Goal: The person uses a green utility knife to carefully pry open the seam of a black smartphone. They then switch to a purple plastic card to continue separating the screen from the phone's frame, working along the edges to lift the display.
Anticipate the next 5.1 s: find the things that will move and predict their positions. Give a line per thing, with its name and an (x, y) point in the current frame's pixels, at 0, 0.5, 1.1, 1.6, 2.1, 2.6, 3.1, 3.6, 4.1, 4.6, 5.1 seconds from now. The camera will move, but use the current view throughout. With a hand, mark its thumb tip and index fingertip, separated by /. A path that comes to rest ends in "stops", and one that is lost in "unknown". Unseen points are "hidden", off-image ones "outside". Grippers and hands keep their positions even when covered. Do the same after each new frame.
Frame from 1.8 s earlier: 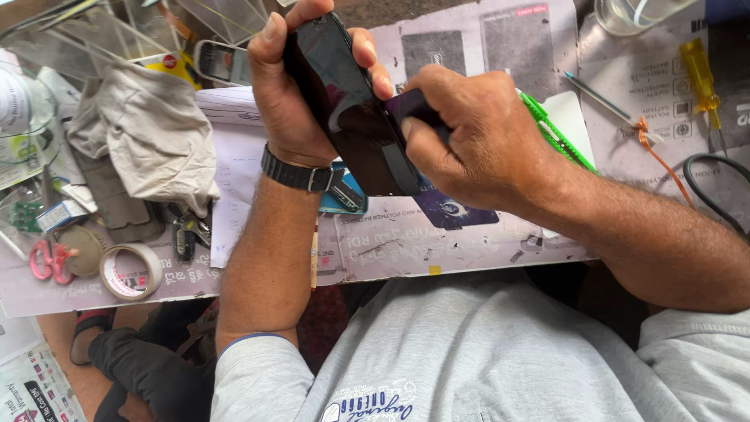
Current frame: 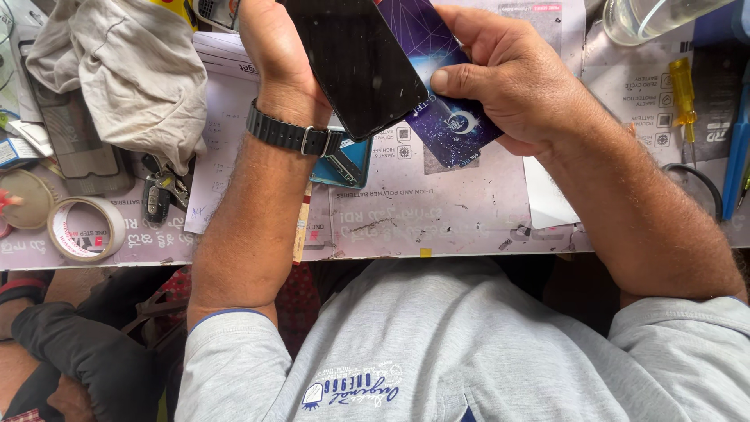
black smartphone: hidden (357, 55) (352, 62) (339, 41) (341, 44) (335, 43) (336, 37) (343, 43) (346, 37) (360, 52) (346, 42)
purple plastic card: (443, 82) (446, 79) (438, 84) (415, 93) (424, 91) (436, 33) (447, 10) (455, 35) (448, 8) (442, 19) (451, 31)
right hand: (433, 78)/(406, 16) (436, 77)/(409, 17) (434, 86)/(405, 26) (415, 95)/(406, 50) (423, 88)/(403, 47) (488, 46)/(442, 13) (453, 26)/(450, 22) (460, 50)/(456, 28) (453, 23)/(444, 24) (440, 39)/(445, 35) (443, 62)/(444, 71)

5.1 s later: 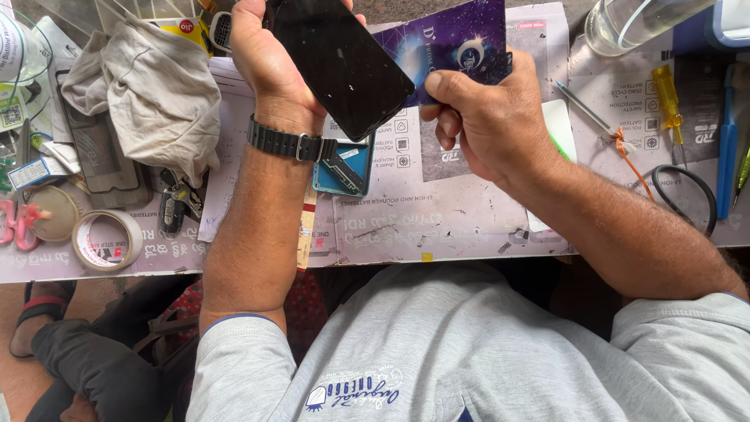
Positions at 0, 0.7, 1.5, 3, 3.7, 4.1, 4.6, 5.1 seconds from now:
purple plastic card: (437, 53) (429, 47) (423, 39) (430, 48) (433, 59) (437, 59) (434, 52) (430, 29)
right hand: (430, 81)/(431, 88) (432, 65)/(426, 77) (426, 61)/(431, 92) (426, 79)/(426, 109) (426, 86)/(425, 117) (428, 89)/(424, 117) (425, 81)/(422, 112) (415, 56)/(431, 83)

